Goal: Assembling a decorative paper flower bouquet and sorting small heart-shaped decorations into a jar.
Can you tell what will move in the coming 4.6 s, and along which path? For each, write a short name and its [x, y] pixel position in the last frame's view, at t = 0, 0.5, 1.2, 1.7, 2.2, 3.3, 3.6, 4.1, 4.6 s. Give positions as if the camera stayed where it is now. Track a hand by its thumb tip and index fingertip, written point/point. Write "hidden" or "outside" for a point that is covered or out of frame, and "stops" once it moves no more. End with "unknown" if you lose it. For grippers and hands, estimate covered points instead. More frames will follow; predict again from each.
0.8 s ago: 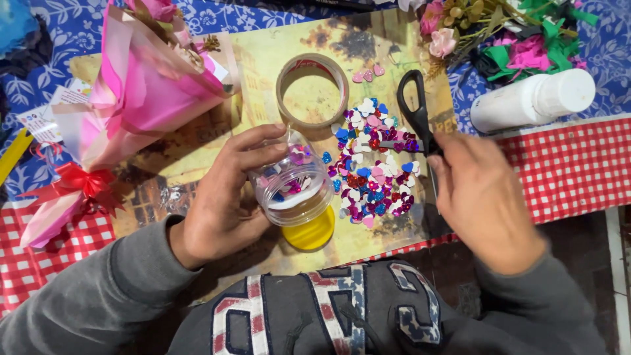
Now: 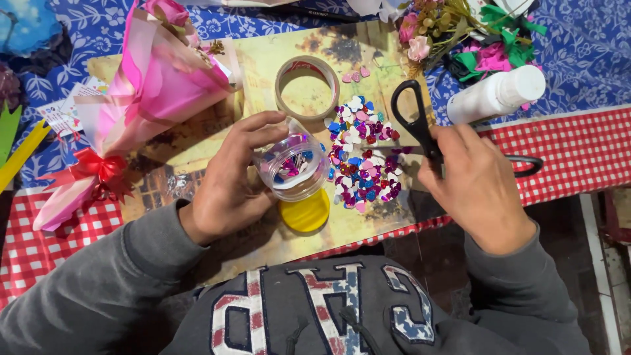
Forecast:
black-handled scissors: [431, 148] [442, 150] [445, 148] [436, 152] [443, 150] [448, 158] [448, 158] [445, 156] [476, 142]
white glue bottle: [495, 96] [495, 96] [495, 96] [495, 96] [495, 96] [559, 111] [549, 107] stops
right hand: [420, 165]/[434, 133] [431, 159]/[448, 141] [400, 153]/[445, 138] [424, 156]/[450, 145] [441, 153]/[461, 141] [575, 120]/[576, 85] [562, 119]/[569, 64] [435, 163]/[452, 130] [465, 149]/[488, 117]

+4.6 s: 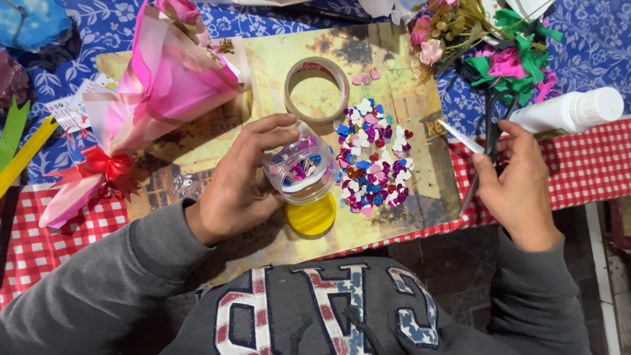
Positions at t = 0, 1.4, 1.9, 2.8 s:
clear plastic jar: [300, 168] [299, 170] [309, 173] [297, 181]
black-handled scissors: [490, 150] [480, 159] stops
pile of colorful heart confetti: [375, 157] [358, 160] [387, 167] hidden
left hand: [290, 192]/[292, 135] [291, 193]/[293, 136] [290, 200]/[302, 137] [298, 204]/[301, 137]
right hand: [477, 156]/[502, 124] [349, 165]/[359, 156] [353, 161]/[359, 154] [291, 163]/[296, 162]

